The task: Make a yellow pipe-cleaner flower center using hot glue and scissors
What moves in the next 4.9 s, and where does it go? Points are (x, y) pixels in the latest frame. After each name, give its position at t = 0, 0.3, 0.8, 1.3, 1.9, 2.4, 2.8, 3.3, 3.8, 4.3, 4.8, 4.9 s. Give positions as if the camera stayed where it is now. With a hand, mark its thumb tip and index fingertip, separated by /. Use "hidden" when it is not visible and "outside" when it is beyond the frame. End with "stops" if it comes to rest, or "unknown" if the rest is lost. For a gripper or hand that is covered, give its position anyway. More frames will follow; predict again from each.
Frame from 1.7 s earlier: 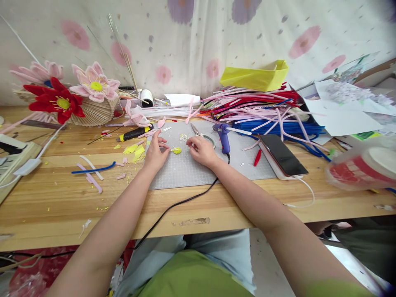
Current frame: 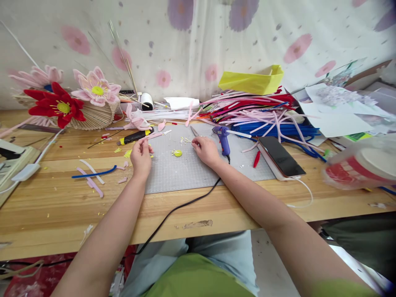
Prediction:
left hand: (148, 142)/(147, 139) (144, 145)/(138, 140) (151, 150)/(145, 139) (156, 152)/(152, 138) (158, 152)/(154, 137) (160, 152)/(158, 137) (166, 152)/(162, 137) (172, 153)/(166, 140) (138, 146)/(128, 144) (133, 146)/(124, 143) (115, 148)/(106, 145) (109, 149)/(101, 146)
right hand: (195, 144)/(192, 143) (190, 143)/(186, 138) (187, 145)/(185, 138) (196, 134)/(195, 126) (191, 133)/(190, 126) (182, 143)/(188, 135) (180, 147)/(190, 141) (182, 145)/(192, 139) (184, 151)/(186, 147) stops

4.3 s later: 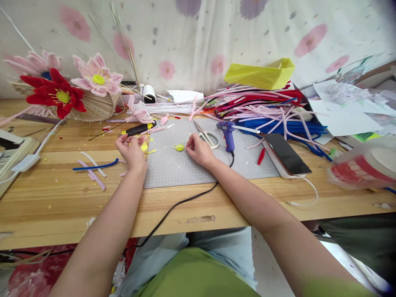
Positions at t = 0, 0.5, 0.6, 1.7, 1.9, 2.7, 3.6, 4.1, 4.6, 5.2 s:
left hand: (135, 139)/(126, 136) (116, 141)/(107, 138) (110, 142)/(102, 138) (171, 137)/(170, 129) (168, 143)/(168, 133) (166, 136)/(168, 136) (172, 154)/(182, 136) (170, 154)/(181, 137) (169, 156)/(180, 132) (169, 154)/(176, 131)
right hand: (189, 148)/(188, 144) (189, 148)/(188, 144) (189, 148)/(189, 143) (189, 148)/(187, 142) (188, 148)/(186, 143) (187, 150)/(185, 144) (186, 150)/(185, 145) (193, 143)/(192, 138) (187, 143)/(183, 138) (189, 141)/(194, 132)

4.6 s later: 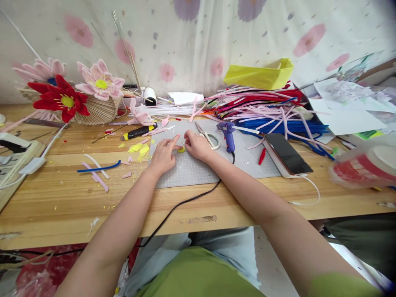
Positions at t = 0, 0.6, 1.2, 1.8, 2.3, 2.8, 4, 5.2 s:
small white flower stamen: (186, 139) (187, 142) (182, 146) (182, 146) (182, 146) (183, 145) hidden hidden
left hand: (170, 157)/(181, 134) (170, 156)/(177, 133) (171, 155)/(176, 133) (170, 154)/(171, 128) (170, 153)/(172, 129) (168, 153)/(171, 128) (160, 139)/(151, 126) unknown
right hand: (187, 144)/(184, 139) (190, 142)/(194, 133) (186, 148)/(182, 139) (182, 146)/(179, 138) (184, 146)/(179, 140) (187, 143)/(184, 136) (191, 146)/(186, 140) (180, 137)/(187, 129)

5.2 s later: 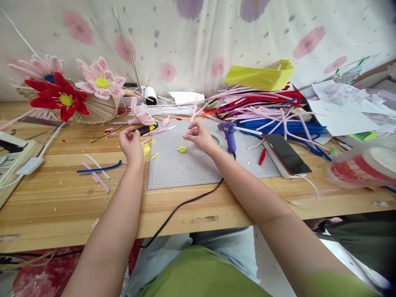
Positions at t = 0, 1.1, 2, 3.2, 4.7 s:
right hand: (182, 137)/(189, 129) (184, 146)/(188, 138) (193, 149)/(191, 144) (184, 143)/(191, 140) (188, 137)/(195, 131)

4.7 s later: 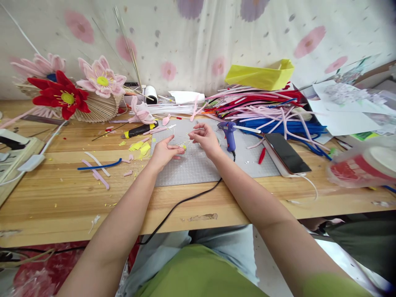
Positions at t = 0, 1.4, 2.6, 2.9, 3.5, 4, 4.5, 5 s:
left hand: (186, 149)/(172, 135) (187, 152)/(179, 137) (177, 143)/(169, 136) (175, 141)/(168, 136) (174, 138)/(169, 131) (183, 145)/(177, 140) stops
right hand: (187, 135)/(194, 130) (179, 144)/(185, 138) (187, 139)/(192, 135) (185, 149)/(182, 142) (184, 144)/(186, 135) (183, 141)/(191, 135) (182, 143)/(191, 137) (184, 139)/(189, 135)

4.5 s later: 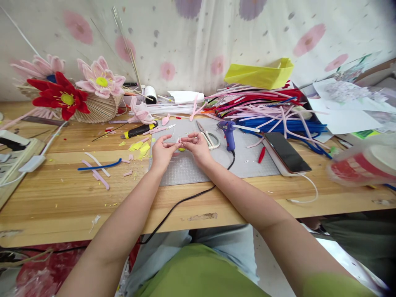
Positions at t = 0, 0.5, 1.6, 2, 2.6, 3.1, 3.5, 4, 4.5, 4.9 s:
small white flower stamen: (179, 142) (181, 142) (197, 136) (200, 143) hidden hidden hidden hidden hidden hidden
left hand: (181, 143)/(172, 135) (181, 142)/(172, 134) (147, 129)/(139, 128) (158, 131)/(149, 129) (159, 132)/(151, 129) (159, 132)/(150, 129) (160, 132)/(152, 129) (162, 133)/(153, 130) stops
right hand: (181, 143)/(191, 137) (183, 139)/(189, 135) (195, 138)/(198, 135) (201, 146)/(199, 143) (202, 152)/(199, 146) (194, 149)/(196, 147) (191, 141)/(199, 146) (198, 151)/(200, 149) (201, 155)/(199, 150) (197, 148)/(199, 153)

